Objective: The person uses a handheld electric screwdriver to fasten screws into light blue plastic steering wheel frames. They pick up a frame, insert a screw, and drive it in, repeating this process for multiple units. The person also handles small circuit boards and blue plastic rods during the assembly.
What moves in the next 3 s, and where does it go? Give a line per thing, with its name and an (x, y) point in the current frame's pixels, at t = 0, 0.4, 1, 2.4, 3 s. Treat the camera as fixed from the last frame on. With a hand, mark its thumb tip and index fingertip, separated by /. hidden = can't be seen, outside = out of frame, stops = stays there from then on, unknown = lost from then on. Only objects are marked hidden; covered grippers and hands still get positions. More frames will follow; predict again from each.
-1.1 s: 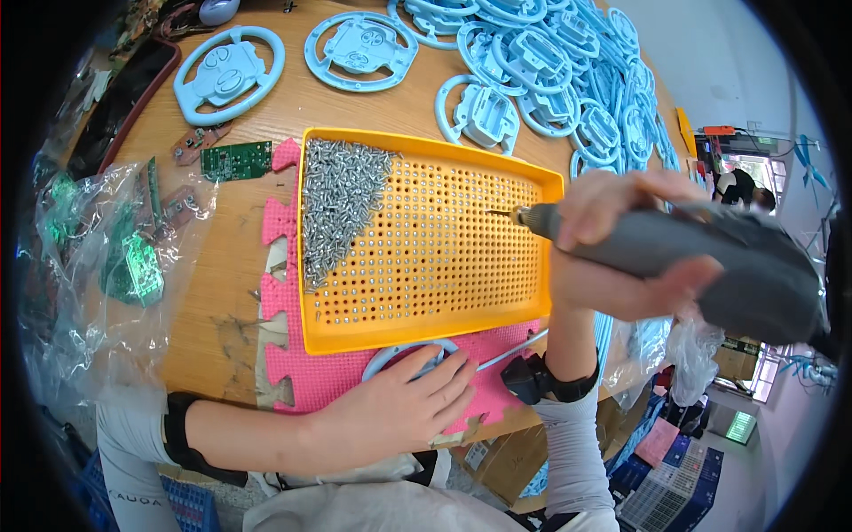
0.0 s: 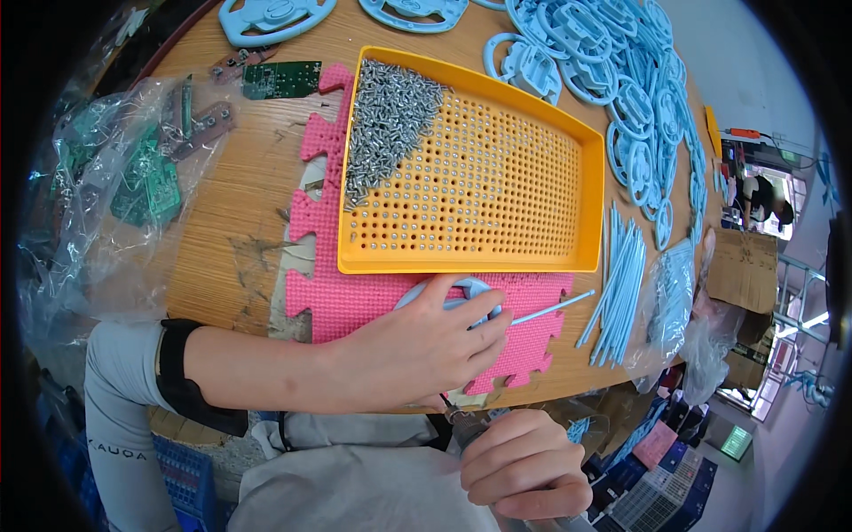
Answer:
gray electric screwdriver: (566, 524) (597, 493) (728, 206) (663, 426) (650, 436)
light blue steering wheel with rod antenna: (449, 309) (444, 313) (448, 336) (448, 316) (448, 319)
left hand: (457, 373)/(488, 332) (452, 374)/(494, 333) (459, 396)/(495, 322) stops
right hand: (506, 510)/(514, 499) (517, 501)/(521, 492) (762, 234)/(712, 137) (657, 480)/(646, 383) (622, 491)/(618, 383)

